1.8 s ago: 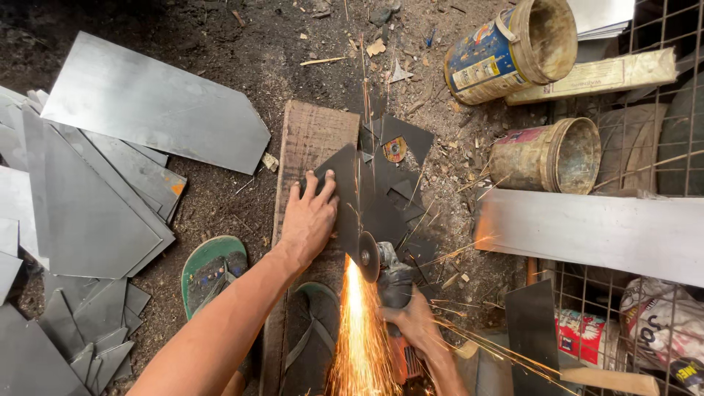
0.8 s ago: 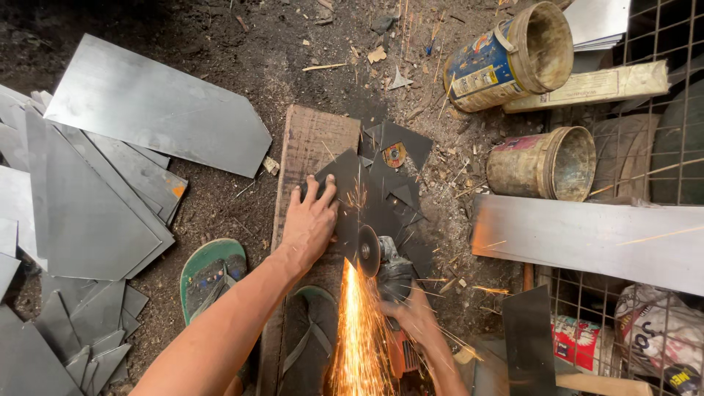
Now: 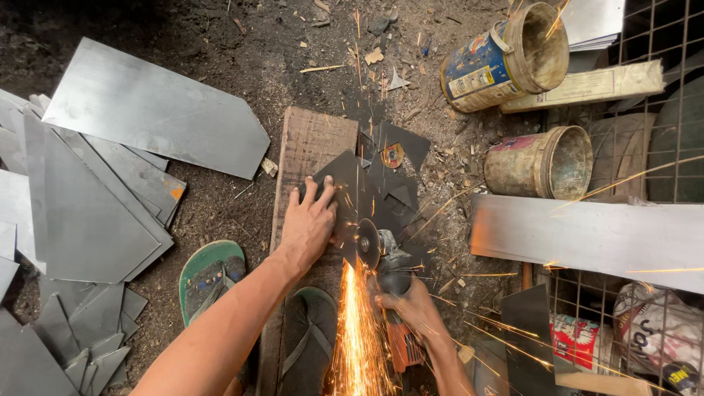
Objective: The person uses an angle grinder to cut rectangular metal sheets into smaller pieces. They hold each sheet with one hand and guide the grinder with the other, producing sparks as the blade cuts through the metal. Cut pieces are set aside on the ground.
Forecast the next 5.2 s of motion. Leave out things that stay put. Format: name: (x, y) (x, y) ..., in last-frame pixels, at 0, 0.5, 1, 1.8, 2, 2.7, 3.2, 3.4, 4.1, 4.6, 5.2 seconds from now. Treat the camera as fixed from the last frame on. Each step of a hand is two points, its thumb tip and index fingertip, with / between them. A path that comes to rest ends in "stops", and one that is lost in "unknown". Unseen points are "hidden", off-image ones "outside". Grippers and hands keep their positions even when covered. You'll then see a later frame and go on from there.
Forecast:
orange and black angle grinder: (394, 286) (394, 285) (394, 280) (394, 273) (392, 274) (393, 273) (393, 264) (392, 264) (392, 255) (392, 252) (392, 248)
right hand: (377, 302)/(384, 279) (378, 301)/(388, 279) (379, 294)/(385, 273) (375, 287)/(385, 266) (376, 289)/(385, 269) (379, 285)/(387, 267) (374, 279)/(383, 261) (377, 277)/(385, 262) (375, 272)/(384, 254) (376, 267)/(384, 252) (374, 261)/(382, 243)

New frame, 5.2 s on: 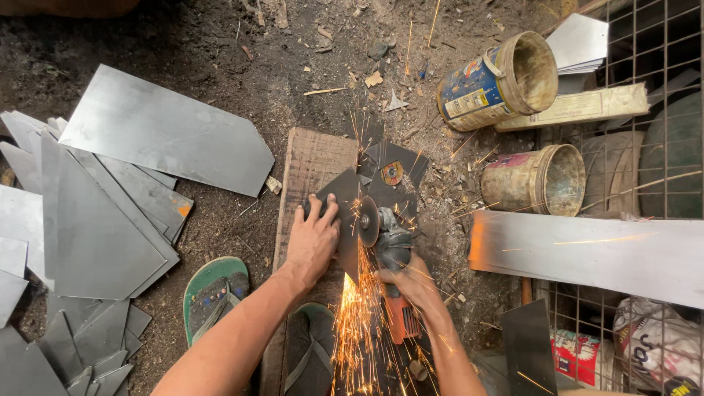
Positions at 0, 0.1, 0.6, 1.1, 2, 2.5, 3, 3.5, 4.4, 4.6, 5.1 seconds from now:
orange and black angle grinder: (394, 262) (395, 262) (394, 262) (395, 261) (395, 250) (394, 247) (396, 239) (395, 235) (395, 232) stops
right hand: (377, 275)/(384, 257) (377, 275)/(384, 261) (375, 275)/(387, 254) (381, 274)/(389, 249) (377, 262)/(384, 243) (377, 260)/(388, 237) (380, 254)/(389, 231) (381, 251)/(388, 235) (381, 246)/(391, 222) stops

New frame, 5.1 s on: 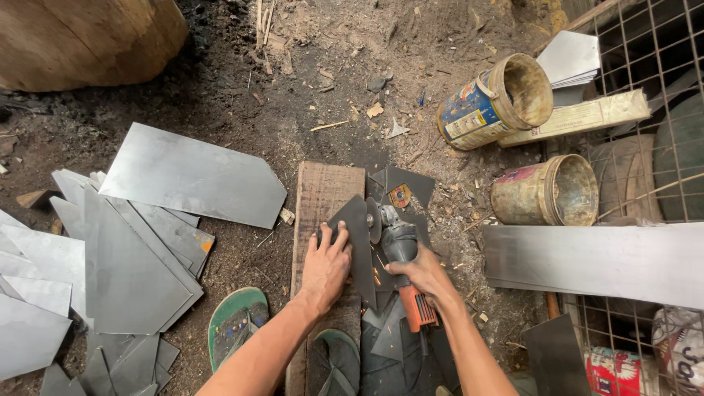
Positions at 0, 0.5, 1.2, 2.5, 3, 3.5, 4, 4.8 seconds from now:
orange and black angle grinder: (401, 255) (451, 308) (423, 321) (404, 308) (400, 301) (385, 293) (418, 322) (418, 331)
pointed grey metal sheet piece: (354, 239) (363, 198) (302, 247) (297, 255) (295, 250) (289, 248) (334, 246) (345, 256)
left hand: (341, 265)/(345, 241) (354, 215)/(351, 181) (275, 240)/(268, 229) (279, 256)/(270, 243) (275, 252)/(265, 238) (259, 249)/(248, 234) (334, 221)/(357, 205) (325, 260)/(300, 233)
right hand: (390, 270)/(396, 250) (441, 311)/(443, 305) (410, 332)/(414, 315) (388, 318)/(398, 292) (385, 312)/(398, 293) (371, 307)/(379, 287) (406, 328)/(413, 314) (404, 341)/(410, 319)

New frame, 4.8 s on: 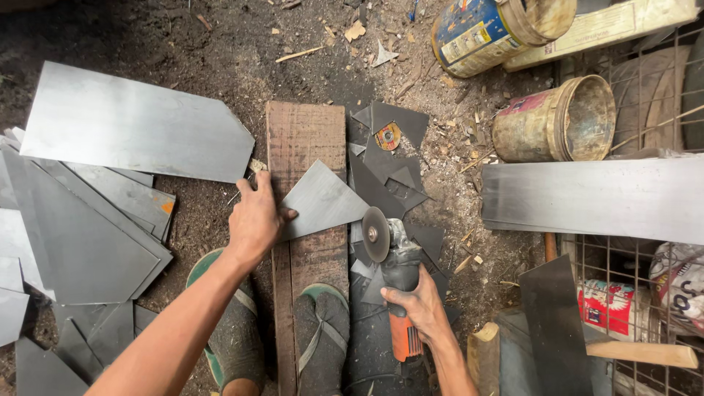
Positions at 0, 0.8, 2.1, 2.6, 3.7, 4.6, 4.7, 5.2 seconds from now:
orange and black angle grinder: (400, 280) (397, 279) (397, 268) (395, 260) (393, 242) (391, 239) (390, 240) (391, 247)
left hand: (295, 209)/(263, 179) (302, 216)/(266, 189) (300, 218)/(266, 192) (300, 219)/(265, 192) (299, 218)/(264, 195) (286, 211)/(310, 185) (286, 212)/(312, 182) (291, 214)/(305, 177)
right hand: (385, 292)/(393, 267) (381, 291)/(393, 264) (379, 283)/(393, 255) (376, 279)/(394, 244) (379, 260)/(397, 232) (374, 256)/(387, 229) (374, 257)/(384, 230) (376, 263)/(386, 237)

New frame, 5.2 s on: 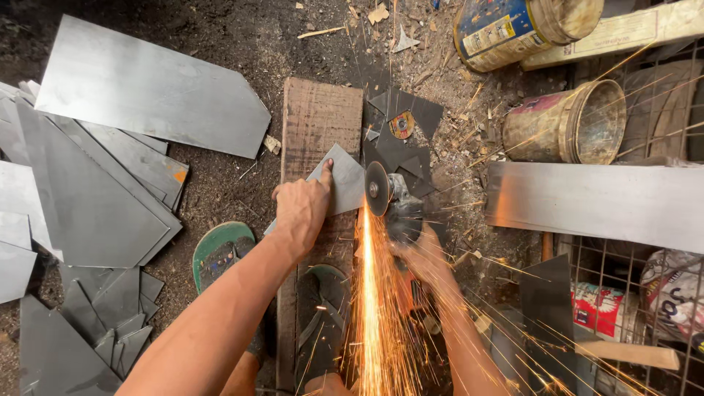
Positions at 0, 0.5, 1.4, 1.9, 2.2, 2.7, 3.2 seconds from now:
orange and black angle grinder: (404, 233) (406, 250) (404, 253) (405, 247) (406, 246) (407, 243) (407, 240)
right hand: (388, 248)/(399, 224) (384, 266)/(400, 239) (385, 263)/(404, 238) (388, 262)/(397, 241) (387, 257)/(398, 235) (390, 258)/(398, 238) (389, 256)/(401, 232)

